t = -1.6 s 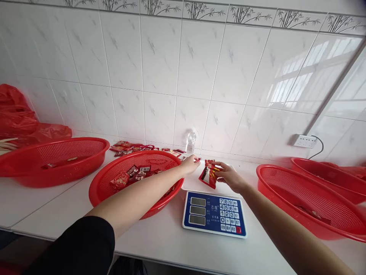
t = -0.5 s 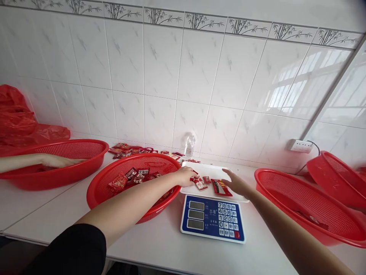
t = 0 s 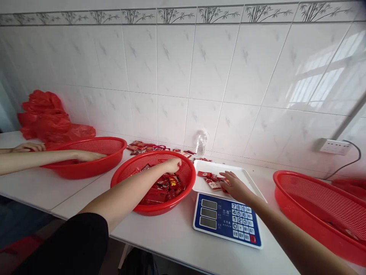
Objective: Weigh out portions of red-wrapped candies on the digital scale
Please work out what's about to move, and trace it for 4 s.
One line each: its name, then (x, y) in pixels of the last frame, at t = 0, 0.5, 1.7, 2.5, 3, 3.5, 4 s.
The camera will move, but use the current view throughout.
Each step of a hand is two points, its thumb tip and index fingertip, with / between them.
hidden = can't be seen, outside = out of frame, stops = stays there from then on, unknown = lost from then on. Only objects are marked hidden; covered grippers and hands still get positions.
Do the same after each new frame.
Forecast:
red and gold snack packet: (173, 183) (176, 184) (209, 182) (206, 181) (215, 185) stops
small red and white candy: (219, 180) (219, 180) (219, 180) (219, 180) (219, 180) (219, 173) (220, 167)
bunch of small red candies: (212, 181) (212, 181) hidden (198, 171) (201, 172) (211, 170) (202, 164)
left hand: (180, 171)/(183, 168) (169, 186)/(176, 179) (224, 156)/(224, 156) (199, 174)/(202, 173) (198, 176)/(201, 173) (209, 166)/(213, 160) (206, 158)/(206, 159)
right hand: (220, 182)/(218, 174) (216, 185)/(212, 176) (219, 165)/(218, 159) (213, 180)/(212, 176) (224, 177)/(217, 176) (220, 169)/(214, 165) (215, 169)/(216, 161)

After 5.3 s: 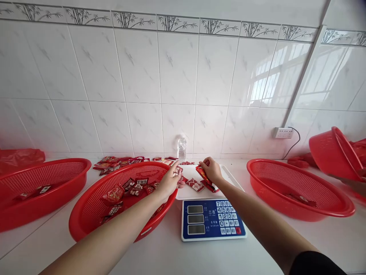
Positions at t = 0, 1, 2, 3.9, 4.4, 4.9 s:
red and gold snack packet: (205, 176) (202, 185) (196, 174) (61, 176) hidden hidden
dark red square candy: (195, 185) (217, 179) (211, 184) (217, 205) (218, 200) (221, 210)
left hand: (183, 174)/(181, 162) (208, 191)/(204, 172) (201, 179)/(197, 165) (66, 171)/(64, 172) unknown
right hand: (201, 162)/(203, 165) (220, 164)/(216, 165) (211, 192)/(212, 185) (201, 190)/(201, 184) (204, 190)/(202, 182) (207, 195)/(203, 190)

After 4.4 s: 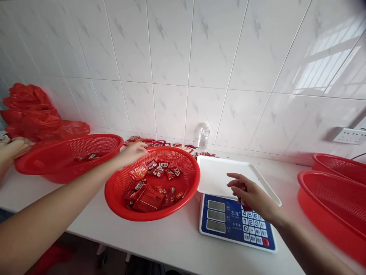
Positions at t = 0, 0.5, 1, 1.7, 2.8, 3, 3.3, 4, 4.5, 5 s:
dark red square candy: (245, 200) (249, 212) (247, 213) (250, 211) (233, 184) stops
bright red candy pouch: (151, 199) (154, 200) (157, 200) (193, 159) (218, 171) stops
right hand: (231, 186)/(227, 176) (234, 194)/(229, 186) (233, 196)/(227, 189) (236, 192)/(231, 184) (240, 218)/(235, 204) (237, 230)/(230, 224) (233, 234)/(225, 229) (237, 231)/(231, 227) (235, 230)/(229, 228) (234, 229)/(227, 226)

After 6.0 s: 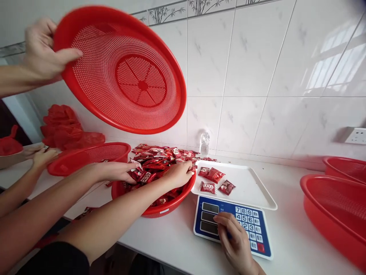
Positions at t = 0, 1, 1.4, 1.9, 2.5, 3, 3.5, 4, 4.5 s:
bright red candy pouch: (216, 176) (216, 176) (216, 176) (216, 176) (216, 176) (209, 178) (231, 175) (255, 171) hidden
red candy with white lettering: (208, 187) (208, 187) (208, 187) (208, 187) (208, 187) (208, 187) (205, 176) (206, 180) (206, 180)
left hand: (193, 173)/(193, 171) (195, 163)/(195, 165) (204, 167)/(207, 163) (187, 168)/(192, 163) (198, 229)/(206, 228) (196, 222)/(200, 222) (195, 220)/(200, 220) (195, 217)/(199, 215) (196, 217)/(200, 216)
right hand: (222, 226)/(215, 223) (221, 220)/(212, 218) (223, 220)/(214, 218) (224, 221)/(216, 217) (223, 176)/(219, 171) (200, 184)/(202, 168) (208, 168)/(212, 170) (256, 151)/(259, 158) (308, 172)/(317, 171)

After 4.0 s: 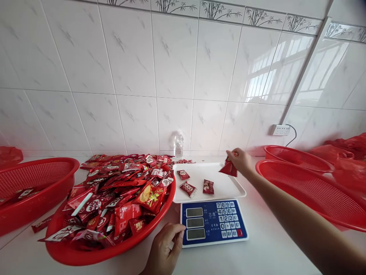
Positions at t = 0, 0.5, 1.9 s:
right hand: (228, 151)/(231, 157) (263, 162)/(267, 161) (183, 182)/(187, 182)

